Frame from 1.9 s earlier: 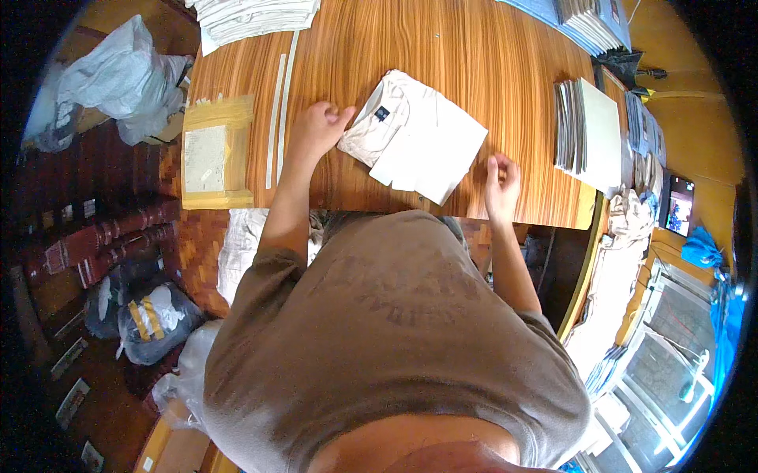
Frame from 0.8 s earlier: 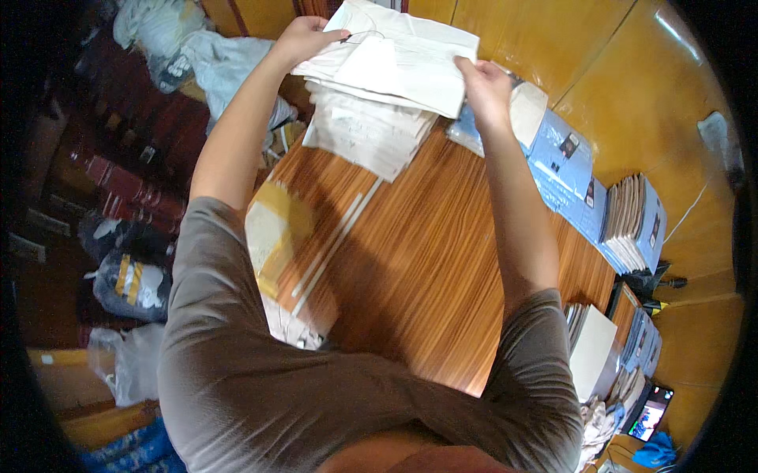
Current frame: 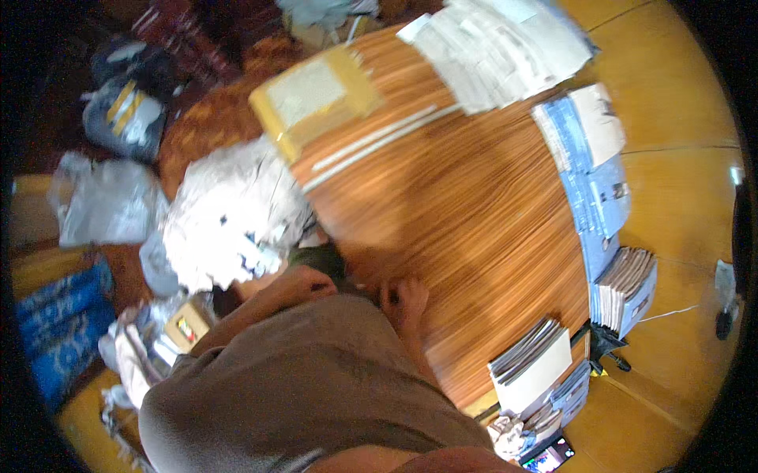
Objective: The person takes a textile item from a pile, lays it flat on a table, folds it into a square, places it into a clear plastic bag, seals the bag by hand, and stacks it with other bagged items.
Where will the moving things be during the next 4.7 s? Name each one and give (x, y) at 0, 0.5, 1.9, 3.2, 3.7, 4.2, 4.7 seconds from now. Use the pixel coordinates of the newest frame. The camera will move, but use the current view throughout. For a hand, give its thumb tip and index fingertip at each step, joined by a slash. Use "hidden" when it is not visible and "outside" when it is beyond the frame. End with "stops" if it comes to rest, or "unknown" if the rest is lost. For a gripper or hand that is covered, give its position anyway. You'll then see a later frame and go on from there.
cream long-sleeved shirt with hang tag: (231, 213) (231, 213) (145, 162) (411, 223) (420, 257) (416, 257) (435, 242)
left hand: (328, 279)/(328, 279) (268, 311)/(260, 301) (121, 241)/(117, 227) (319, 212)/(319, 208) (386, 220)/(399, 197) (457, 209)/(475, 190) (429, 192)/(458, 175)
right hand: (386, 282)/(394, 286) (295, 243)/(293, 243) (191, 168)/(189, 158) (462, 279)/(475, 267) (504, 322)/(507, 316) (502, 295)/(519, 301) (472, 317)/(493, 319)

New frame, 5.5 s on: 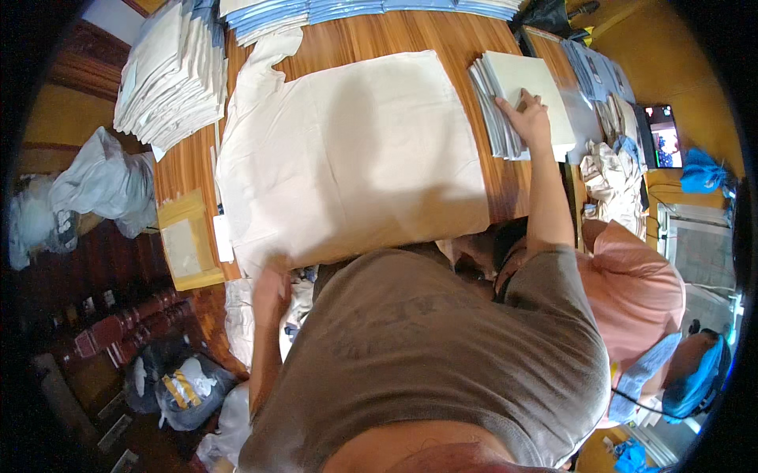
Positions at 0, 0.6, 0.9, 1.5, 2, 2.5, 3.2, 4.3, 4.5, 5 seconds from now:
cream long-sleeved shirt with hang tag: (353, 163) (353, 163) (353, 163) (353, 163) (353, 163) (320, 177) (255, 209) (255, 209) (255, 209) (327, 194)
pale cardboard insert sheet: (532, 102) (528, 100) (538, 98) (509, 128) (386, 184) (416, 167) (296, 194) (268, 196) stops
left hand: (286, 284)/(277, 279) (351, 336)/(347, 335) (355, 325)/(351, 323) (380, 227)/(399, 211) (344, 191)/(338, 175) (250, 206)/(232, 179) (257, 243)/(265, 237) (234, 236)/(239, 250) (258, 263)/(260, 281) (306, 269)/(301, 264)
right hand: (498, 99)/(525, 88) (497, 99)/(517, 94) (471, 57)/(483, 47) (475, 118)/(457, 100) (440, 172)/(452, 159) (454, 172)/(459, 167) (356, 181)/(358, 175) (302, 178)/(324, 152) (339, 219)/(353, 204) (485, 227)/(476, 218)

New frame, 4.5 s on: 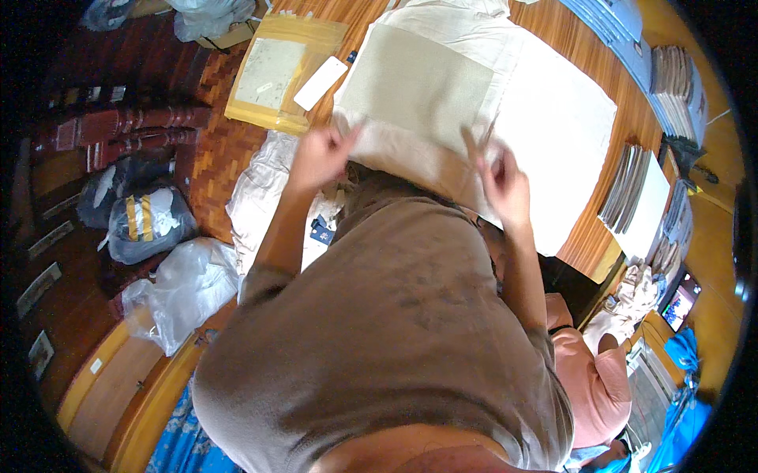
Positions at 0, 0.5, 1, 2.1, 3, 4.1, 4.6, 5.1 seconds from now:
cream long-sleeved shirt with hang tag: (500, 124) (484, 135) (482, 125) (504, 110) (499, 110) (472, 117) (488, 123) (481, 110)
left hand: (360, 139)/(344, 157) (372, 172)/(367, 163) (353, 106)/(356, 99) (470, 81)/(482, 71) (475, 133)/(495, 111) (361, 116)/(365, 82) (376, 98)/(389, 70) (369, 105)/(384, 62)
right hand: (478, 165)/(492, 161) (546, 257)/(542, 244) (585, 233)/(576, 229) (554, 181)/(567, 174) (565, 179)/(588, 174) (518, 46)/(516, 43) (564, 216)/(585, 213) (520, 46)/(533, 55)

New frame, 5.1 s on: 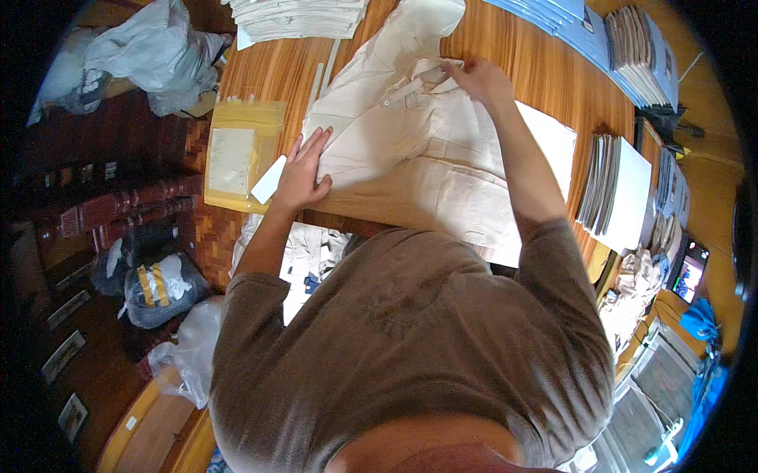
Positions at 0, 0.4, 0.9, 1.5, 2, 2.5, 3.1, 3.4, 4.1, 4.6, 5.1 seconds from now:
cream long-sleeved shirt with hang tag: (432, 148) (434, 165) (440, 169) (440, 169) (435, 162) (435, 191) (445, 196) (439, 200) (445, 203) (414, 187) (431, 204)
left hand: (324, 172)/(327, 129) (318, 171)/(328, 133) (310, 185)/(329, 147) (302, 193)/(323, 160) (371, 82)/(347, 90) (317, 161)/(309, 165) (396, 202)/(405, 193) (390, 215)/(396, 204) (448, 218)/(465, 192) (307, 166)/(299, 128) (352, 208)/(355, 182)
right hand: (458, 70)/(476, 73) (528, 139)/(522, 121) (499, 222)/(497, 200) (531, 246)/(550, 228) (547, 154)/(551, 136) (559, 236)/(556, 226) (542, 250)/(539, 239) (536, 259)/(535, 245) (540, 213)/(559, 205) (369, 130)/(376, 106) (479, 217)/(480, 209)

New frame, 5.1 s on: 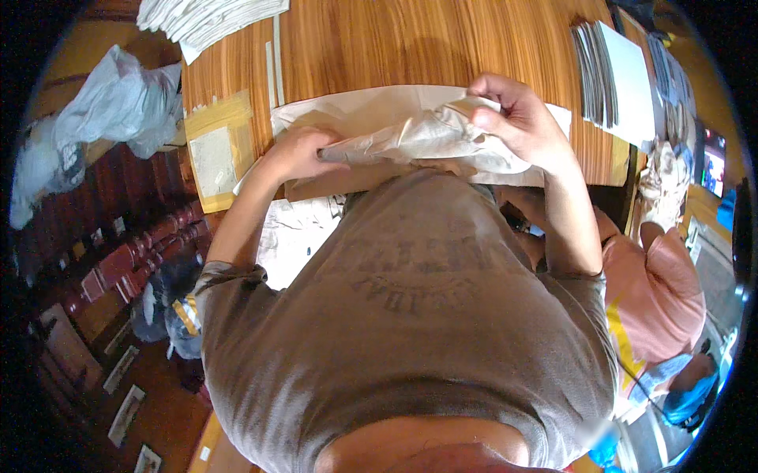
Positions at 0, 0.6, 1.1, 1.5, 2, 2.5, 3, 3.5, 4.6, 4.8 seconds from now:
cream long-sleeved shirt with hang tag: (417, 132) (422, 126) (448, 112) (481, 70) (481, 72) (477, 82) (476, 88) (456, 102) (522, 114) (514, 114)
left hand: (342, 167)/(338, 141) (391, 136)/(381, 104) (420, 128)/(428, 82) (442, 49)/outside (487, 178)/(508, 161) (464, 111)/(450, 115) (455, 178)/(495, 143) (424, 108)/(443, 111) (513, 93)/(490, 81) (499, 92)/(472, 85)
right hand: (462, 119)/(464, 114) (485, 103)/(495, 107) (550, 147)/(567, 128) (534, 179)/(555, 160) (535, 177)/(534, 159) (532, 92)/(529, 90) (520, 118)/(531, 95) (503, 136)/(498, 122) (538, 160)/(543, 162) (533, 151)/(531, 157)

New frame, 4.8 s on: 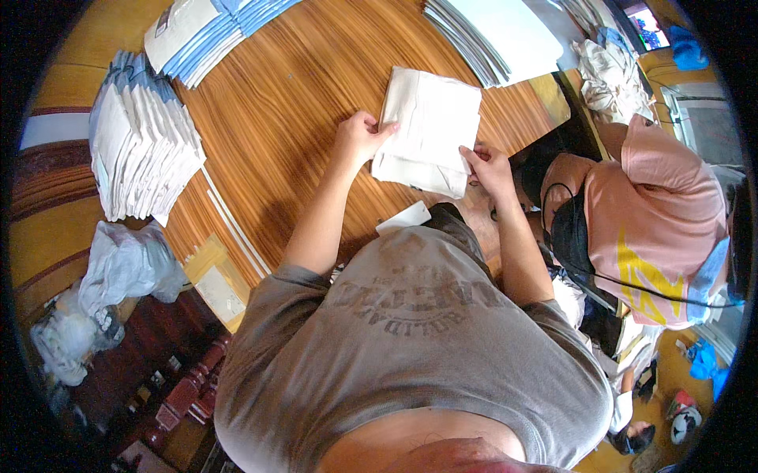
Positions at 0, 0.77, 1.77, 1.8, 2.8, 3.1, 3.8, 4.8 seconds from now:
cream long-sleeved shirt with hang tag: (428, 130) (339, 40) (381, 150) (383, 151) (383, 155) (386, 157) (386, 156) (366, 156)
left hand: (398, 124)/(376, 131) (300, 75)/(301, 75) (377, 210)/(377, 211) (375, 210)/(375, 211) (369, 226)/(365, 216) (375, 233)/(371, 228) (408, 194)/(392, 157) (315, 133)/(311, 130)
right hand: (463, 151)/(469, 155) (386, 26)/(387, 31) (432, 158)/(432, 152) (433, 158)/(434, 152) (451, 178)/(452, 172) (457, 180)/(459, 175) (406, 180)/(385, 147) (418, 136)/(414, 134)

